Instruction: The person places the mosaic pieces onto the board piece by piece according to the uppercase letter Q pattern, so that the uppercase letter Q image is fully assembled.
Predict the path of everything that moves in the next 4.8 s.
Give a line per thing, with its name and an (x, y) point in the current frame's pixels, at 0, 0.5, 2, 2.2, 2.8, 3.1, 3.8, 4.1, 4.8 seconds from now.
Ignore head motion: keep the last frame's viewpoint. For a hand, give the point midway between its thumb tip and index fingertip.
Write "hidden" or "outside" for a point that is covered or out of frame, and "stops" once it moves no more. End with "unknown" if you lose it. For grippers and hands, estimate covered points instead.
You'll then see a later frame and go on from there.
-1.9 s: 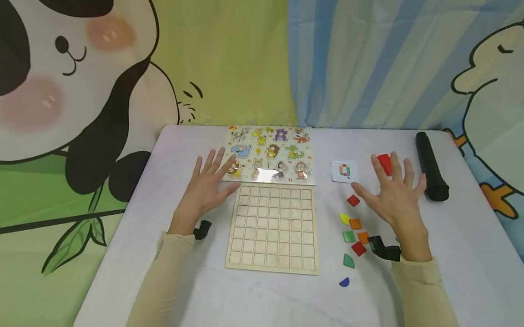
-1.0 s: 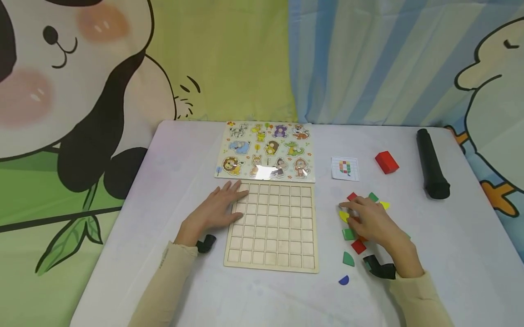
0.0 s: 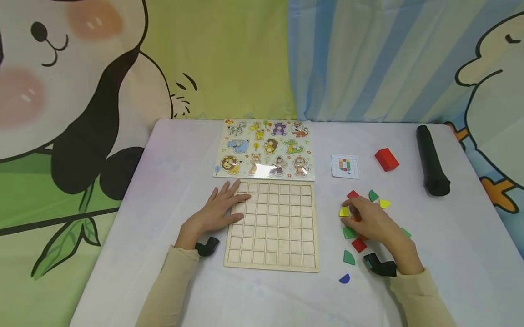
yellow quarter-circle tile: (344, 213) (344, 210) (266, 197) stops
right hand: (341, 215) (341, 215) (264, 199) (262, 199) (260, 200) (260, 201) (261, 199) (261, 198) (267, 204)

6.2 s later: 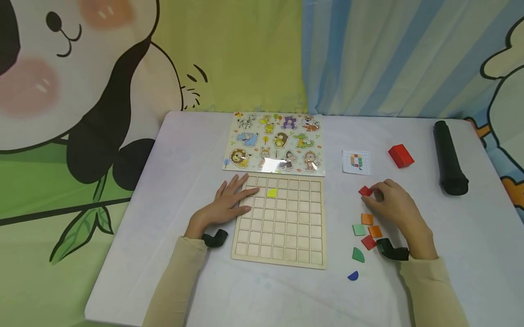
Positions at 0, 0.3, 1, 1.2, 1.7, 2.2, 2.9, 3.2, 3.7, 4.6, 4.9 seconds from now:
red square tile: (365, 192) (364, 191) (352, 190) (344, 190) (324, 189) (304, 192) (289, 193) (285, 193) stops
right hand: (365, 198) (364, 197) (352, 195) (345, 195) (325, 194) (305, 195) (290, 195) (285, 195) stops

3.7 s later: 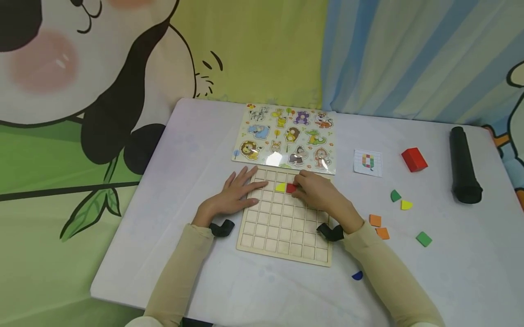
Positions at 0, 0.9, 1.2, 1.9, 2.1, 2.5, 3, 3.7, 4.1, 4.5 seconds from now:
right hand: (291, 192) (290, 190) (291, 191) (291, 190) (300, 187) (322, 188) (354, 195) (393, 202) (403, 203) (408, 207)

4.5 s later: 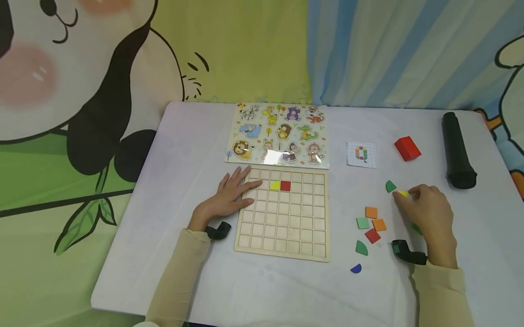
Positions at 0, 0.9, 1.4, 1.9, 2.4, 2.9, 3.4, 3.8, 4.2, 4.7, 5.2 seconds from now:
yellow quarter-circle tile: (403, 193) (404, 194) (392, 191) (375, 190) (348, 186) (324, 183) (304, 183) (295, 184) stops
right hand: (403, 198) (402, 197) (390, 195) (371, 193) (346, 188) (322, 185) (301, 185) (292, 187) stops

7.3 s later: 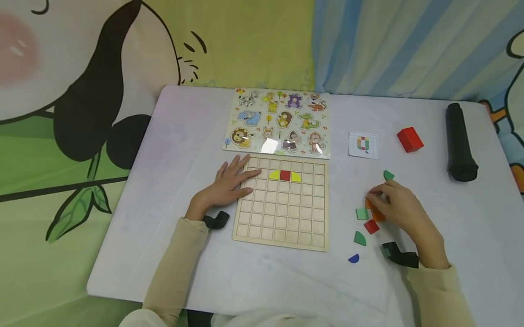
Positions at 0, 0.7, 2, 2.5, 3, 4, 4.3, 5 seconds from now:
orange square tile: (370, 203) (371, 201) (351, 195) (334, 192) (315, 189) (279, 185) (276, 184) (272, 185)
right hand: (368, 199) (369, 207) (350, 199) (333, 196) (312, 192) (277, 187) (273, 185) (270, 187)

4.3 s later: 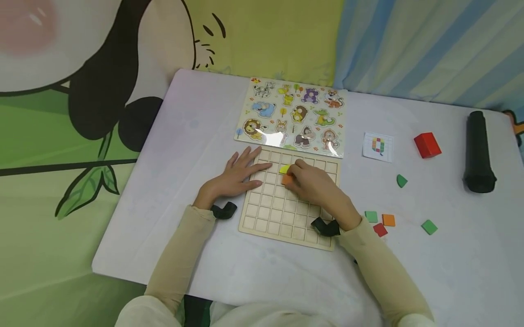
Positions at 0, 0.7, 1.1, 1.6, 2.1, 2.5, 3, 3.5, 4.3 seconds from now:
right hand: (284, 181) (282, 182) (281, 182) (281, 184) (282, 182) (292, 183) (315, 186) (350, 194) (387, 215)

